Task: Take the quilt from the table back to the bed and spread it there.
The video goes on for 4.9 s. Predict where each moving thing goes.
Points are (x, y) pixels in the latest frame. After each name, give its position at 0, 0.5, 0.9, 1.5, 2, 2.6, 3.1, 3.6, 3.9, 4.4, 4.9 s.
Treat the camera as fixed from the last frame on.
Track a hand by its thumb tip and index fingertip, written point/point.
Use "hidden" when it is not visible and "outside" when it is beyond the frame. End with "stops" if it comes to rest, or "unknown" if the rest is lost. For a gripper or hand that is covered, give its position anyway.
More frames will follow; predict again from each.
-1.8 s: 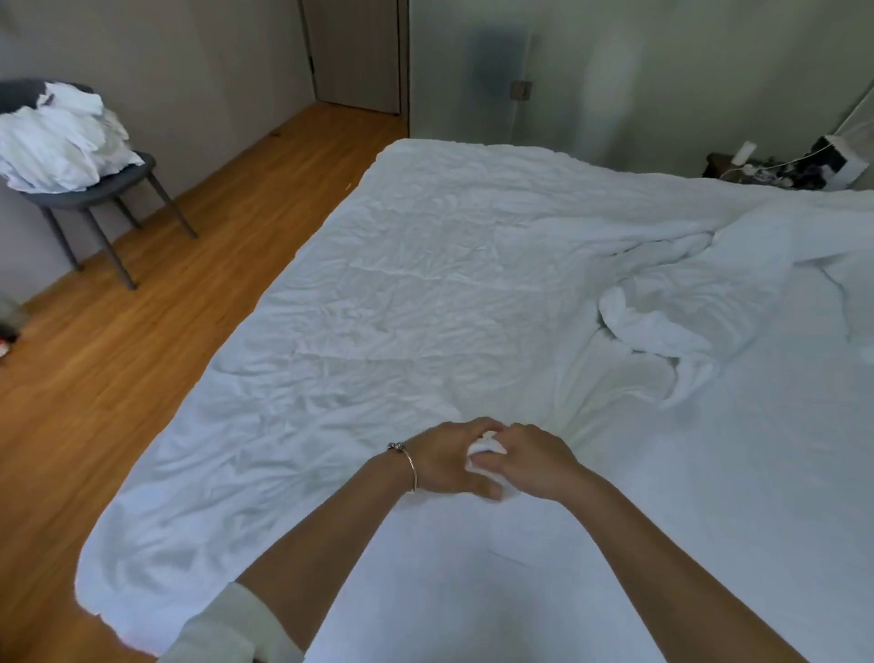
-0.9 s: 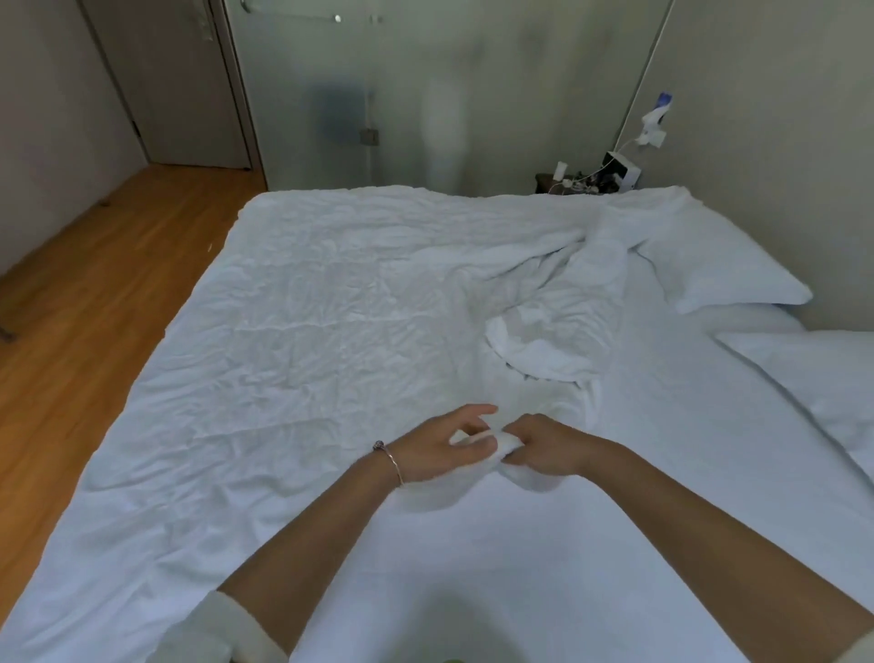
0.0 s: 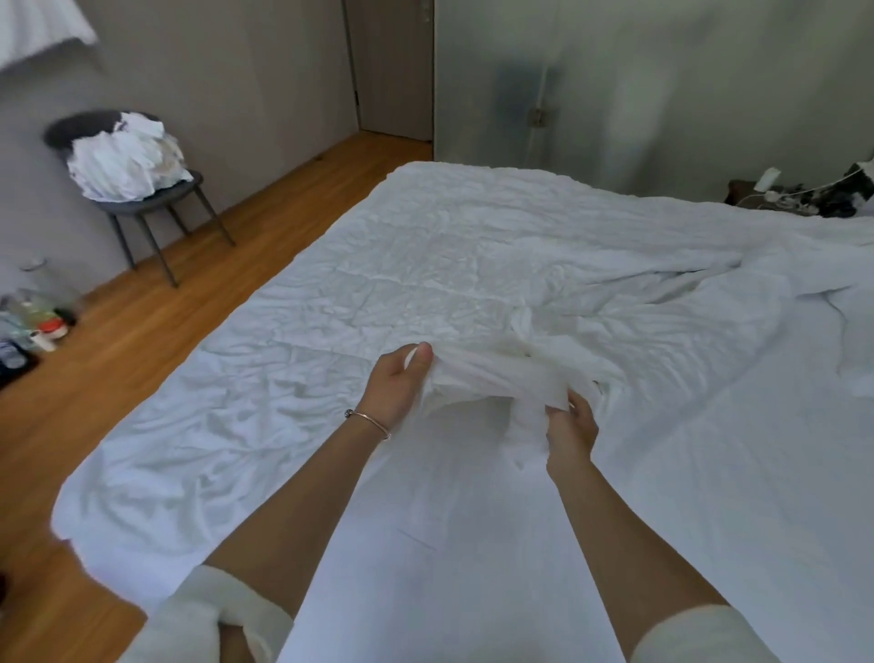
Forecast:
white quilt: (437, 314) (448, 327) (435, 322) (548, 377) (574, 440) (682, 441) outside outside outside outside outside
left hand: (426, 346)/(437, 372) (619, 448)/(614, 452) (599, 421)/(579, 447) (638, 572)/(617, 599) outside (743, 556)/(671, 516) outside outside outside outside outside
right hand: (548, 394)/(554, 388) (594, 466)/(614, 468) (601, 504)/(637, 461) outside/(756, 626) outside outside outside outside outside outside outside

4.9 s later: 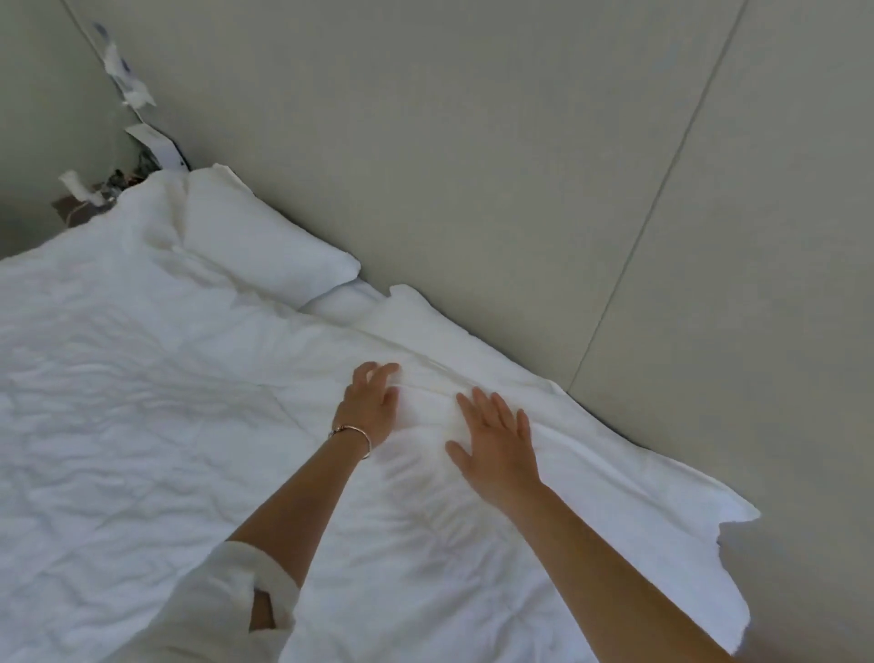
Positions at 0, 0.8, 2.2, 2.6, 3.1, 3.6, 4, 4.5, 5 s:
white quilt: (259, 451) (158, 339) outside outside outside outside outside outside outside
left hand: (391, 389)/(396, 365) (276, 281)/(270, 272) outside outside outside outside outside outside unknown
right hand: (449, 436)/(462, 388) (366, 371)/(339, 313) outside outside outside outside outside outside unknown

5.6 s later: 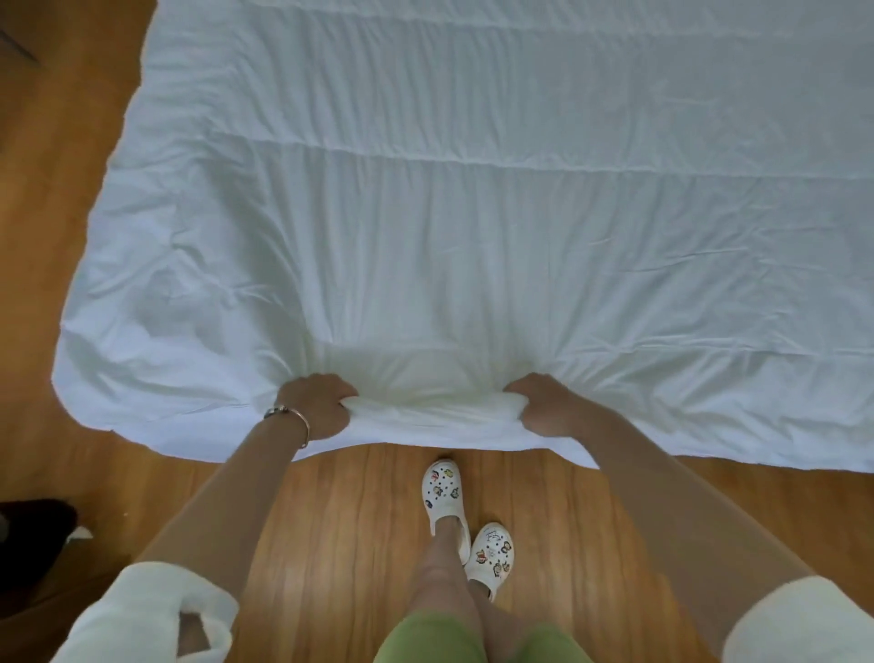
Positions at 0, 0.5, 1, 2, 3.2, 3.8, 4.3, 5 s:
white quilt: (492, 212) (465, 223) (317, 212) (269, 151) (263, 141) (185, 114) (223, 83) (245, 4)
left hand: (338, 405)/(360, 397) (299, 410)/(322, 360) (142, 369)/(186, 324) (97, 323)/(140, 308) (124, 194)/(140, 228) (112, 172)/(137, 187) (91, 158)/(115, 180) (173, 11)/(190, 20)
right hand: (530, 413)/(498, 395) (429, 438)/(420, 396) (282, 391)/(250, 322) (154, 315)/(185, 284) (61, 267)/(125, 272) (46, 276)/(85, 261) (51, 240)/(93, 263) (139, 87)/(169, 76)

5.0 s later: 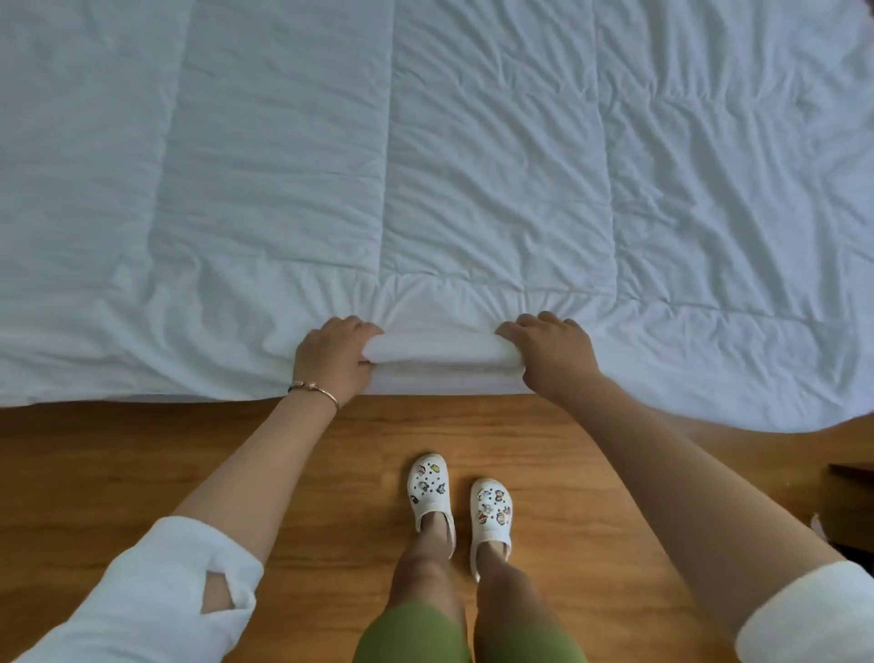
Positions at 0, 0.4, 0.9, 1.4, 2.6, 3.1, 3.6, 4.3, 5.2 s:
white quilt: (437, 185) (385, 187) (222, 191) (129, 198) outside outside outside outside outside
left hand: (367, 362)/(379, 337) (383, 420)/(402, 386) (174, 390)/(229, 343) (92, 354)/(117, 330) outside outside outside outside outside
right hand: (537, 354)/(501, 326) (518, 419)/(507, 369) (277, 417)/(289, 362) (253, 359)/(240, 329) outside outside outside outside outside

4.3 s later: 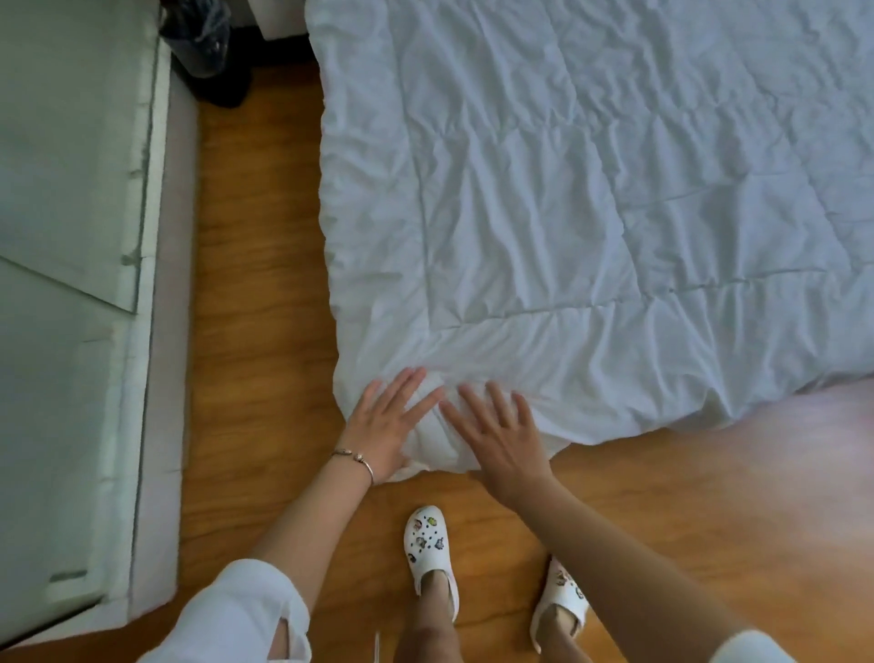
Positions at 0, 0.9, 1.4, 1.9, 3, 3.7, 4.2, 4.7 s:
white quilt: (587, 205) (522, 232) (523, 62) (561, 67) (497, 66) outside outside outside
left hand: (414, 460)/(439, 385) (408, 400)/(385, 345) (324, 380)/(331, 322) (302, 404)/(319, 366) (307, 152)/(353, 136) (329, 104)/(372, 111) (280, 78)/(308, 98) (280, 81)/(316, 95)
right hand: (477, 492)/(458, 412) (424, 429)/(467, 404) (383, 438)/(433, 399) (396, 479)/(419, 440) (292, 174)/(363, 164) (337, 175)/(368, 160) (278, 171)/(304, 152) (289, 173)/(328, 163)

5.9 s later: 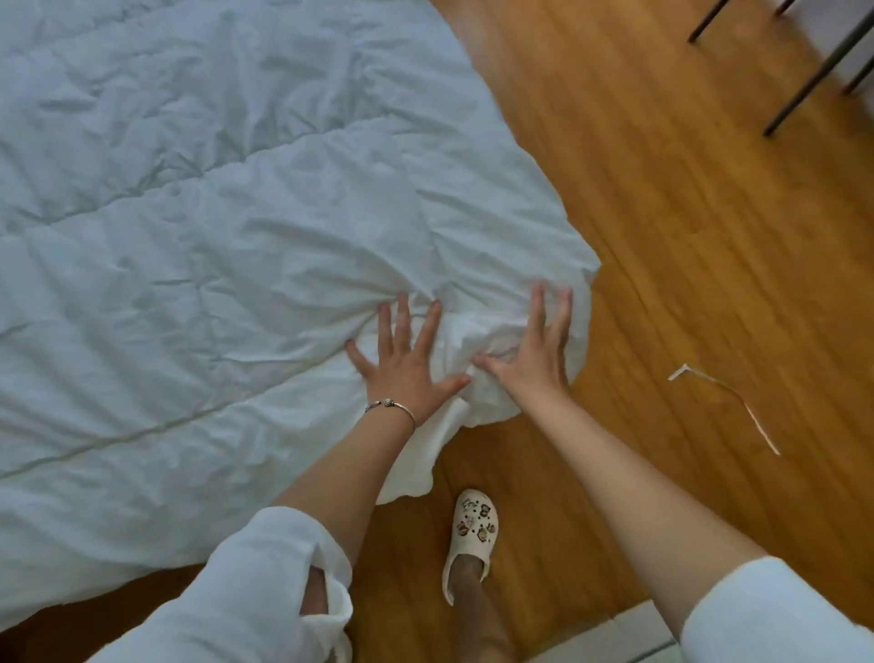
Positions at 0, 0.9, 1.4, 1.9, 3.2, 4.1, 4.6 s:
white quilt: (246, 260) (128, 277) outside outside outside outside outside
left hand: (472, 370)/(435, 301) (221, 492)/(223, 430) outside outside outside outside outside
right hand: (475, 355)/(540, 284) (268, 473)/(244, 402) outside outside outside outside outside

